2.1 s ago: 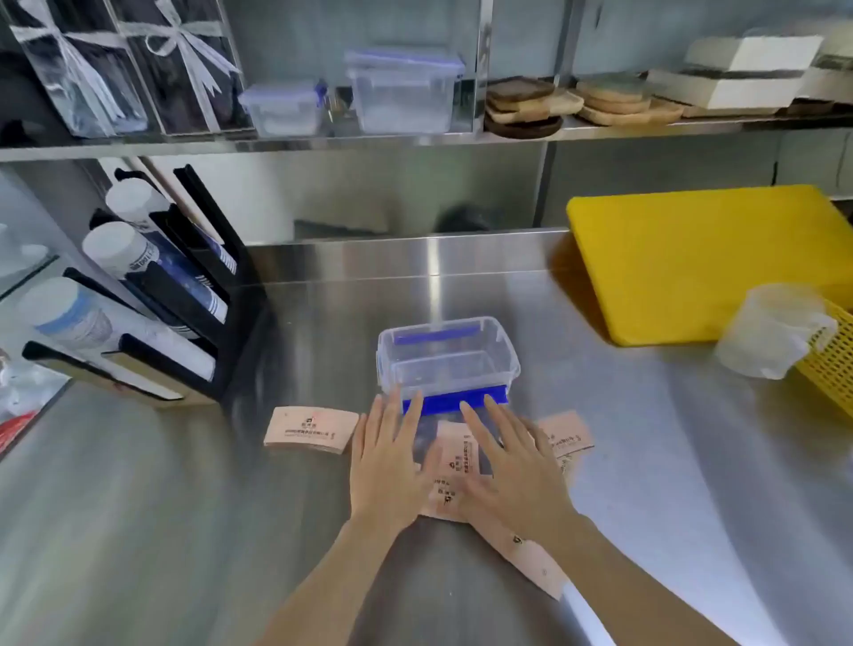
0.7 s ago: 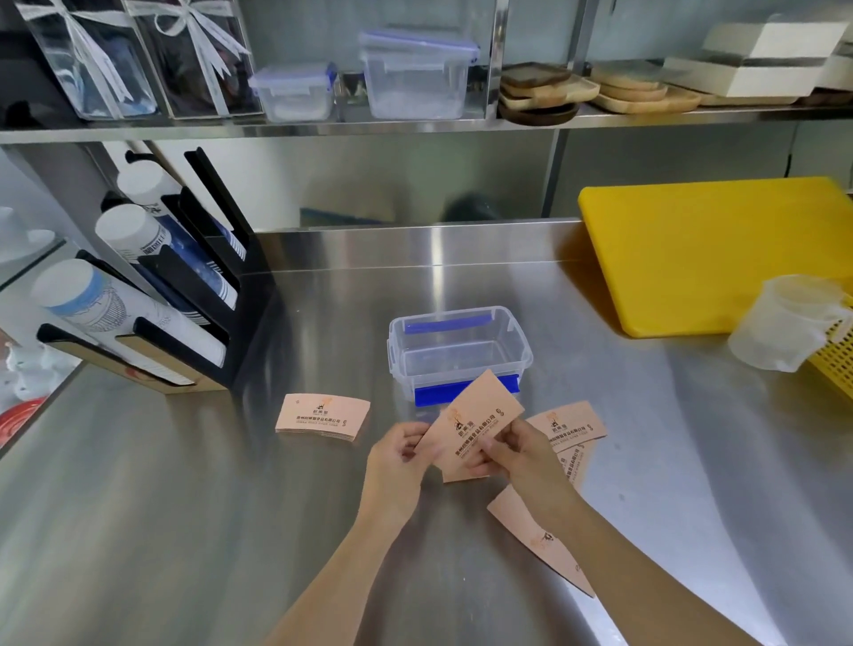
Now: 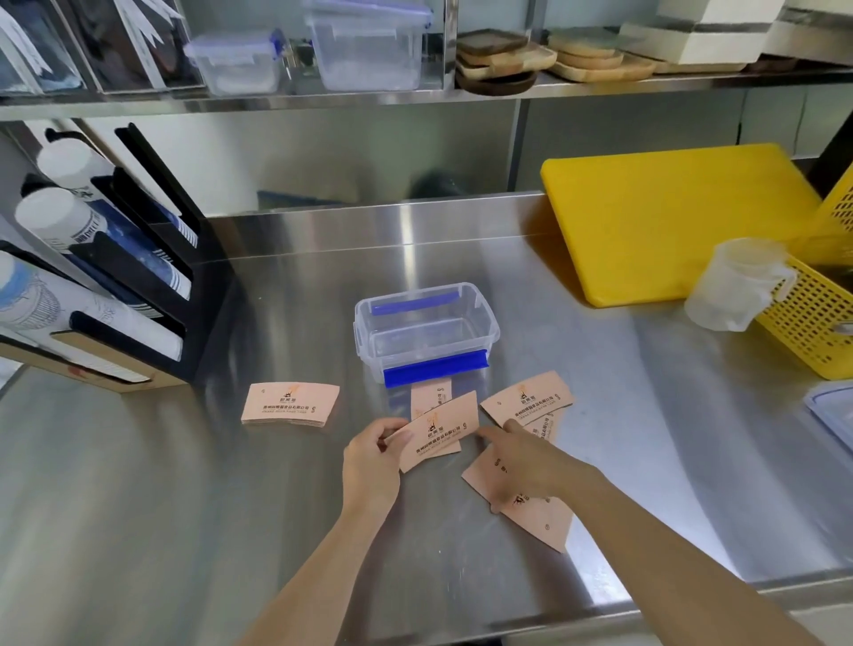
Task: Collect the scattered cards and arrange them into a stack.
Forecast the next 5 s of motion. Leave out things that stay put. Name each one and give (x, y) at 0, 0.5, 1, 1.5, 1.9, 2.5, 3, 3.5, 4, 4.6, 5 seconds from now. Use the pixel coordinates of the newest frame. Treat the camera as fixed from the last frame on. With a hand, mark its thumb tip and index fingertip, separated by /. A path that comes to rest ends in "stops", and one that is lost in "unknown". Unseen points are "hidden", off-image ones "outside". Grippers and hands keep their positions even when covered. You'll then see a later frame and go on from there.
pink printed card: (435, 429) (411, 442) (448, 443) (428, 443) (359, 424) (355, 417) (358, 413) (393, 420) (413, 412) (421, 412) (418, 408)
pink printed card: (518, 499) (462, 427) hidden hidden hidden hidden hidden hidden hidden hidden hidden
pink printed card: (432, 402) (432, 402) (432, 402) (432, 402) (391, 411) (350, 436) (326, 410) hidden hidden hidden hidden
pink printed card: (528, 400) (528, 400) (528, 400) (528, 400) (528, 400) (528, 400) (528, 400) (528, 400) (528, 400) (515, 411) (505, 411)
left hand: (407, 430)/(414, 424) (399, 433)/(409, 428) (415, 445)/(425, 431) (395, 446)/(398, 443) (332, 442)/(338, 435) (330, 435)/(334, 429) (332, 430)/(335, 422) (350, 434)/(362, 424) (379, 422)/(383, 420) (387, 423)/(390, 419) (386, 421)/(390, 418)
right hand: (490, 507)/(476, 437) (480, 413)/(503, 411) (479, 441)/(487, 419) (478, 407)/(466, 403) (441, 442)/(425, 422) (405, 477)/(409, 404) (437, 414)/(441, 403) (425, 416)/(415, 374) (465, 388)/(469, 374) (515, 404)/(551, 372) (522, 386)/(535, 381)

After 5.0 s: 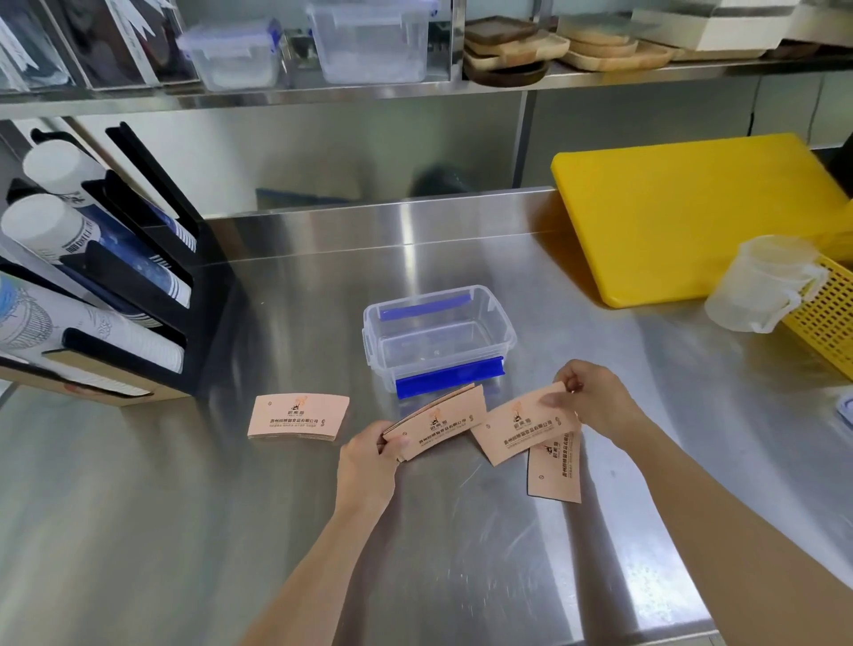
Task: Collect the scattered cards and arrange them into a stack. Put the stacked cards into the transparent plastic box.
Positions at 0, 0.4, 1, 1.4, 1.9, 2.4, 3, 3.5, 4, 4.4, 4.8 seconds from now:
pink printed card: (435, 422) (425, 421) (445, 427) (461, 434) (447, 428) (444, 429) (462, 439) (464, 441) (460, 441) (376, 428) (311, 399)
pink printed card: (525, 424) (531, 402) (470, 436) hidden hidden hidden hidden hidden hidden hidden hidden
pink printed card: (554, 462) (554, 462) (554, 462) (554, 462) (556, 459) (522, 461) hidden hidden hidden hidden hidden
left hand: (400, 436)/(404, 432) (388, 438)/(394, 433) (407, 445)/(417, 441) (436, 458)/(434, 445) (411, 441)/(413, 437) (410, 443)/(411, 441) (411, 453)/(426, 442) (426, 454)/(427, 436) (421, 453)/(427, 439) (329, 434)/(329, 417) (262, 395)/(263, 389)
right hand: (542, 396)/(555, 391) (561, 396)/(578, 396) (499, 420)/(505, 400) (490, 423)/(494, 413) (539, 465)/(533, 404) (528, 433)/(547, 427) (499, 439)/(491, 388) (508, 435)/(505, 420) (504, 444)/(492, 434) (415, 427)/(418, 422) (350, 405)/(357, 402)

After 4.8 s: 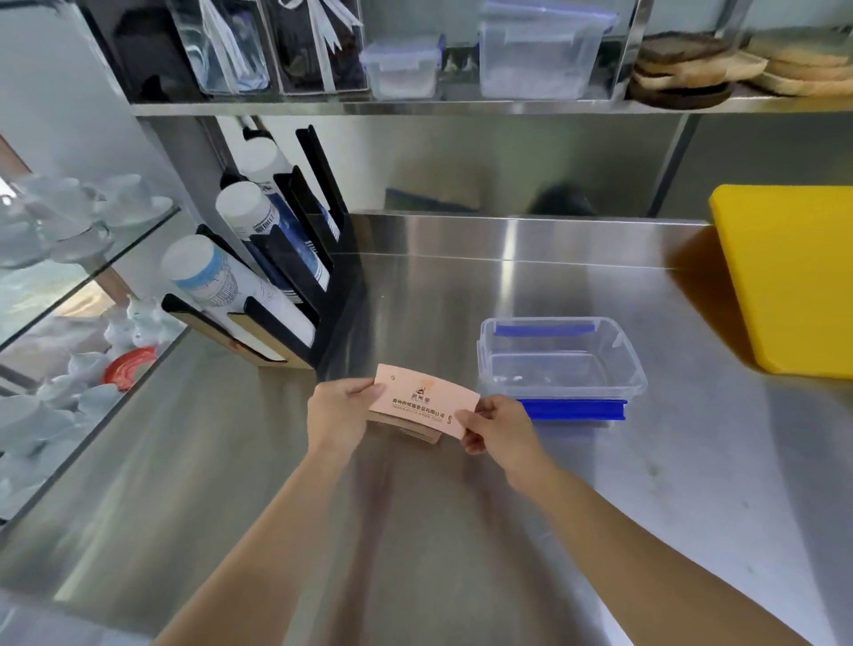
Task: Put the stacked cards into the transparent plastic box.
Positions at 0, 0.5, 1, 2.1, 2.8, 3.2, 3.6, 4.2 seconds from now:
pink printed card: (422, 400) (406, 398) (407, 408) (427, 437) (426, 438) (429, 452) stops
left hand: (381, 385)/(382, 380) (367, 382)/(370, 385) (368, 393)/(366, 400) (421, 450)/(401, 420) (379, 411)/(404, 419) (383, 426)/(405, 440) (418, 480)/(393, 432) (403, 479)/(392, 446)
right hand: (458, 414)/(464, 412) (436, 408)/(446, 405) (435, 414)/(444, 419) (445, 448)/(449, 416) (461, 403)/(455, 399) (465, 416)/(454, 428) (468, 411)/(455, 425) (457, 423)/(451, 429)

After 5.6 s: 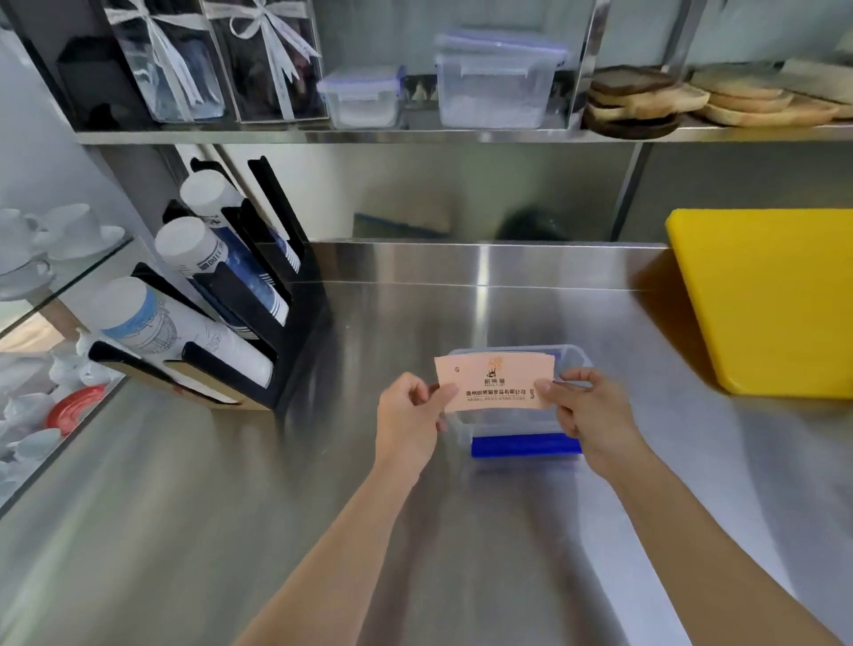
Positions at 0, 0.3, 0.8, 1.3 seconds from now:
pink printed card: (494, 381) (522, 375) (518, 387) (521, 396)
left hand: (450, 388)/(420, 408) (479, 374)/(469, 381) (473, 381)/(478, 378) (487, 401)/(484, 386)
right hand: (539, 383)/(558, 379) (563, 382)/(568, 384) (565, 392)/(556, 381) (554, 390)/(552, 384)

